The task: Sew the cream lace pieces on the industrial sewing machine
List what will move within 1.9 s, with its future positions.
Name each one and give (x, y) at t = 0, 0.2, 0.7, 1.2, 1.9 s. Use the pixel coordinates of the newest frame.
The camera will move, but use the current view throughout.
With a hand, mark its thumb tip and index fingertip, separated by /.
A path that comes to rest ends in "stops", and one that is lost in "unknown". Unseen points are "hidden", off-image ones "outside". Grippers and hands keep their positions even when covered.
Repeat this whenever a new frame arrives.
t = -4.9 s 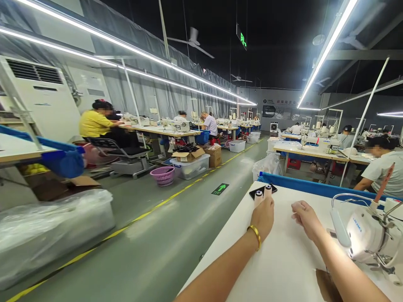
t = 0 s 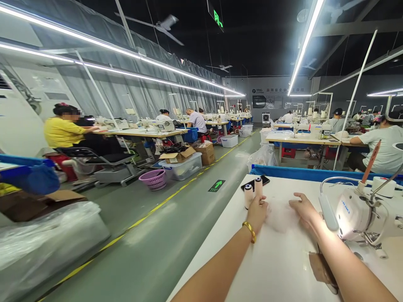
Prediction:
right hand: (290, 198)/(292, 195) (292, 197)/(294, 195) (296, 201)/(291, 193) outside/(307, 286) unknown

